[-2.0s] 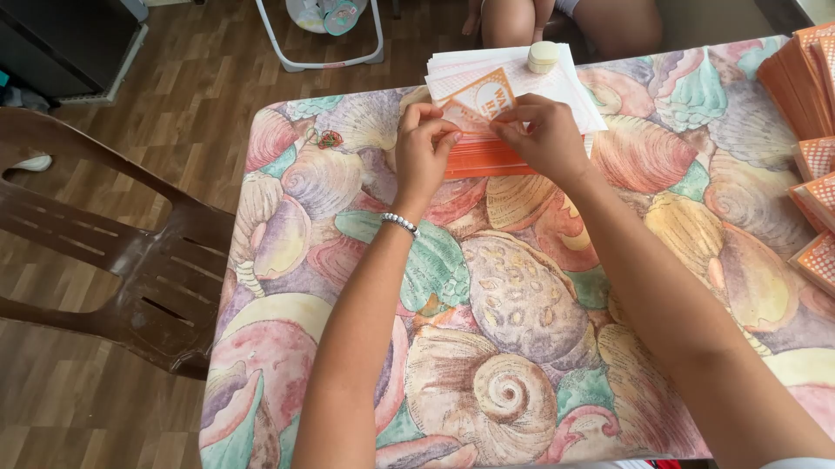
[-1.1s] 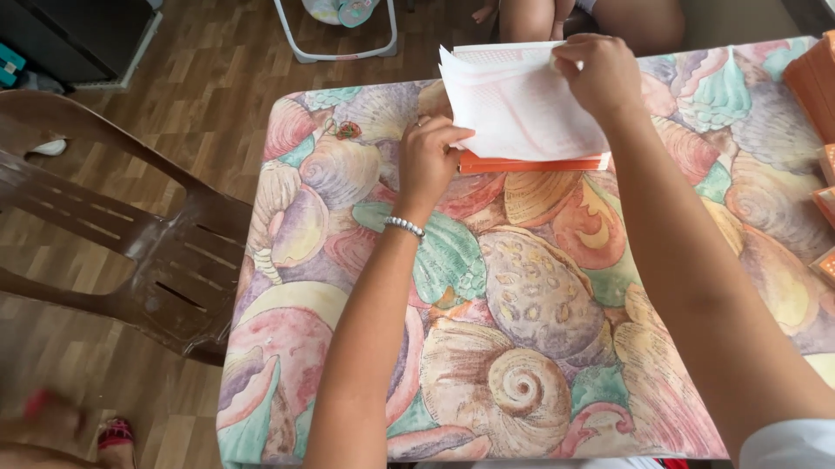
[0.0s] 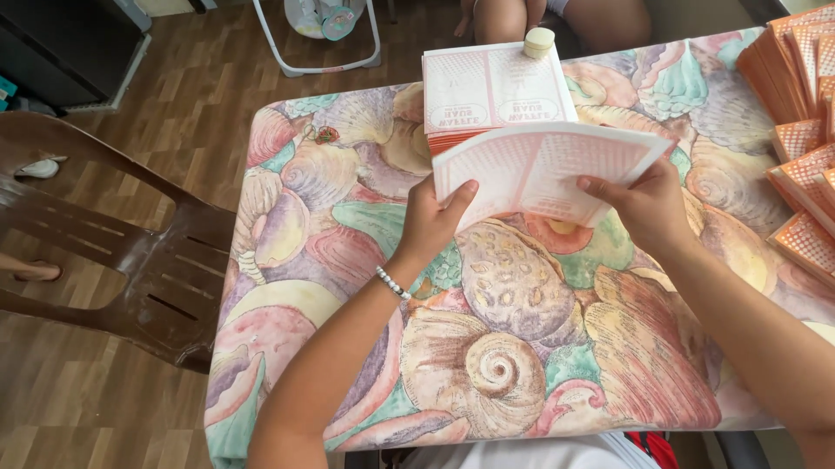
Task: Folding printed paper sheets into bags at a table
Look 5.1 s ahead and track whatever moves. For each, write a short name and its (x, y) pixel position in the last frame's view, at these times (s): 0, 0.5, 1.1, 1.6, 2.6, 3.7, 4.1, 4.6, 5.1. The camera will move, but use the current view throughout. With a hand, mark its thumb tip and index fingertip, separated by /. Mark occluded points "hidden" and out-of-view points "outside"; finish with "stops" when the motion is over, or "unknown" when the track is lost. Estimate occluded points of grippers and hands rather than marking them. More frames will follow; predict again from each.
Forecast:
thin bunch of printed waffle-bag paper sheets: (541, 173) (533, 176) (532, 179) (528, 182) (516, 185) (548, 295) (545, 298) (545, 300) (536, 285)
left hand: (473, 185)/(474, 171) (451, 185)/(440, 208) (443, 186)/(456, 183) (452, 192)/(462, 190) (453, 193)/(460, 190) (468, 235)/(475, 233) (468, 239)/(469, 238) (463, 240)/(476, 236) (488, 246)/(468, 209)
right hand: (581, 183)/(593, 155) (580, 187)/(600, 146) (578, 199)/(599, 167) (567, 202)/(586, 178) (497, 160)/(515, 158) (514, 240)/(509, 235) (520, 237)/(516, 233) (527, 242)/(525, 243) (536, 229)/(523, 226)

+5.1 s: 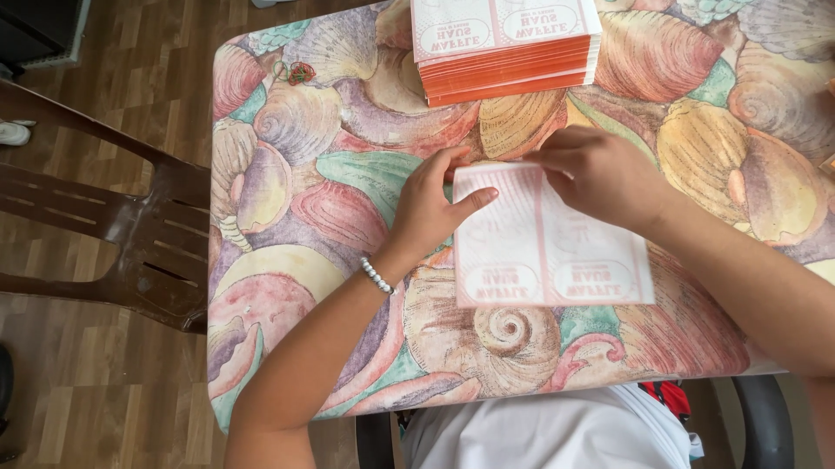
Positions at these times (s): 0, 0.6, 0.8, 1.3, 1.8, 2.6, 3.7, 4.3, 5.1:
thin bunch of printed waffle-bag paper sheets: (549, 234) (550, 156) (553, 157) (545, 154) (549, 143) (574, 255) (561, 257) stops
left hand: (493, 193)/(469, 150) (460, 164)/(449, 131) (452, 164)/(443, 192) (446, 166)/(449, 178) (446, 164)/(451, 177) (480, 247)/(483, 237) (471, 197)/(473, 197) (478, 193)/(488, 194) (489, 204)/(478, 210)
right hand: (549, 168)/(534, 166) (612, 167)/(618, 131) (613, 167)/(619, 142) (604, 178)/(614, 143) (580, 202)/(648, 119) (542, 163)/(539, 163) (533, 187)/(528, 185) (538, 199)/(538, 197) (541, 203)/(528, 199)

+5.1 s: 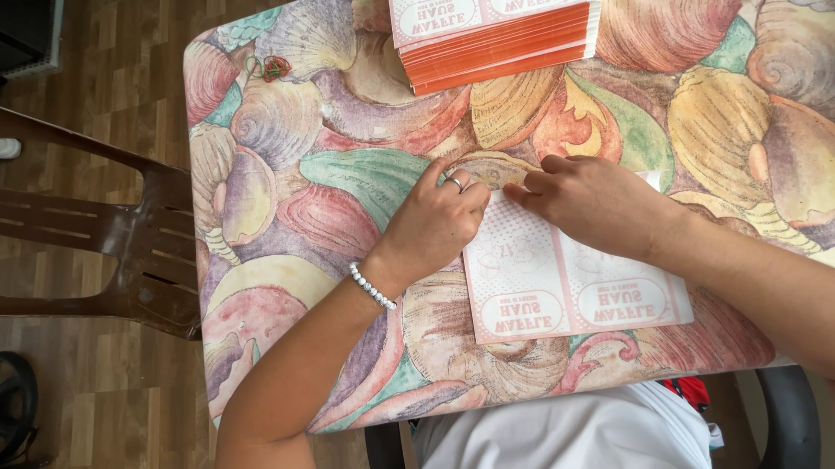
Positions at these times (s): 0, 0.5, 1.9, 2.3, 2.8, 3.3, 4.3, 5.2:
left hand: (483, 203)/(473, 209) (476, 201)/(477, 205) (486, 233)/(513, 190) (494, 225)/(525, 190) (511, 224)/(528, 183) (514, 213)/(555, 180) (515, 218)/(557, 183) (517, 218)/(574, 177)
right hand: (540, 199)/(526, 194) (544, 198)/(519, 197) (573, 194)/(583, 201) (574, 195)/(573, 198) (609, 190)/(594, 180) (606, 190)/(600, 183) (646, 183)/(633, 178) (655, 186)/(612, 171)

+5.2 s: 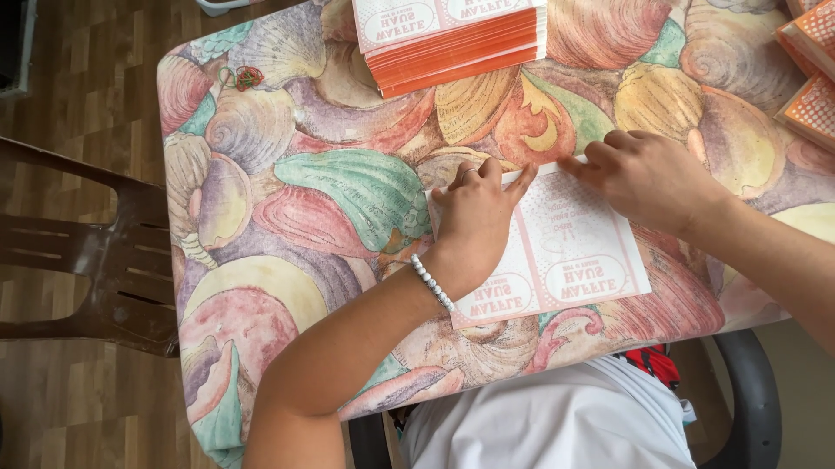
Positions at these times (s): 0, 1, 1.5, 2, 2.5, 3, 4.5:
thin bunch of printed waffle-bag paper sheets: (536, 241) (533, 244) (533, 243) (546, 240) (542, 151) (525, 176) (522, 251)
left hand: (482, 208)/(532, 167) (444, 213)/(470, 185) (505, 203)/(477, 189) (543, 209)/(532, 182) (477, 167)/(480, 152) (488, 202)/(489, 189) (445, 221)/(433, 179)
right hand: (605, 171)/(565, 160) (548, 185)/(541, 185) (605, 166)/(614, 182) (663, 99)/(651, 98) outside (448, 93)/(445, 101) (452, 178)/(455, 177)

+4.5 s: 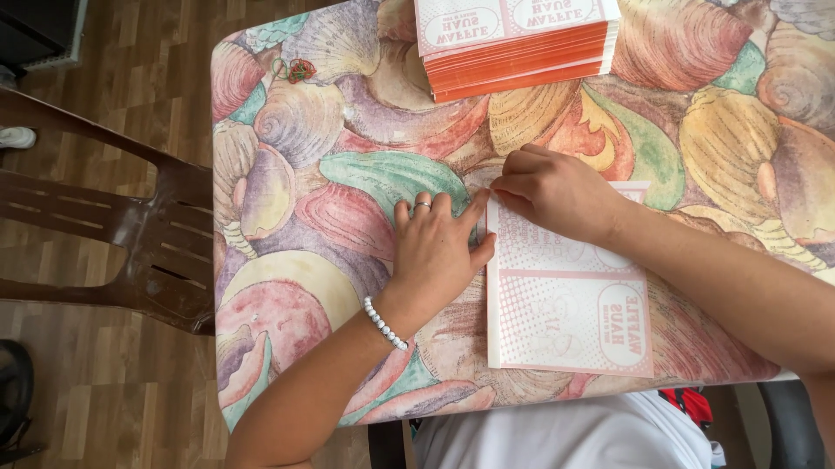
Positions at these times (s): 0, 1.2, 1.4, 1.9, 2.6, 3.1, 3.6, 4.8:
thin bunch of printed waffle-bag paper sheets: (569, 276) (567, 280) (566, 280) (568, 280) (570, 277) (569, 280) (569, 279) (595, 165)
left hand: (491, 237)/(482, 193) (491, 239)/(485, 190) (492, 234)/(505, 168) (500, 240)/(517, 187) (497, 219)/(536, 187) (503, 220)/(541, 190) (510, 224)/(539, 194) (512, 192)/(516, 172)
right hand: (502, 193)/(504, 193) (521, 202)/(523, 205) (522, 198)/(519, 204) (634, 200)/(590, 196) (620, 206)/(573, 191) (621, 206)/(614, 204) (571, 211)/(564, 205) (620, 169)/(624, 141)

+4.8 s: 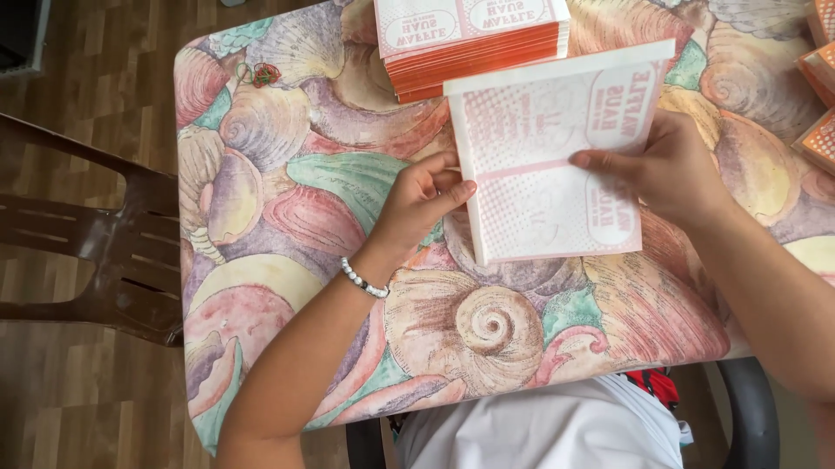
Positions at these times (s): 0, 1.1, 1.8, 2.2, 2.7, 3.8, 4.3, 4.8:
thin bunch of printed waffle-bag paper sheets: (555, 159) (514, 224) (543, 201) (539, 208) (511, 244) (551, 269) (519, 211) (550, 195)
left hand: (477, 187)/(481, 168) (483, 180)/(484, 169) (496, 194)/(496, 169) (484, 191)/(489, 176) (482, 203)/(484, 193) (486, 210)/(487, 195) (459, 186)/(460, 173) (483, 197)/(495, 180)
right hand: (578, 162)/(581, 136) (545, 238)/(534, 93) (538, 210)/(545, 167) (538, 221)/(545, 157) (557, 269)/(561, 228) (585, 164)/(593, 156) (469, 223)/(480, 210) (508, 241)/(522, 243)

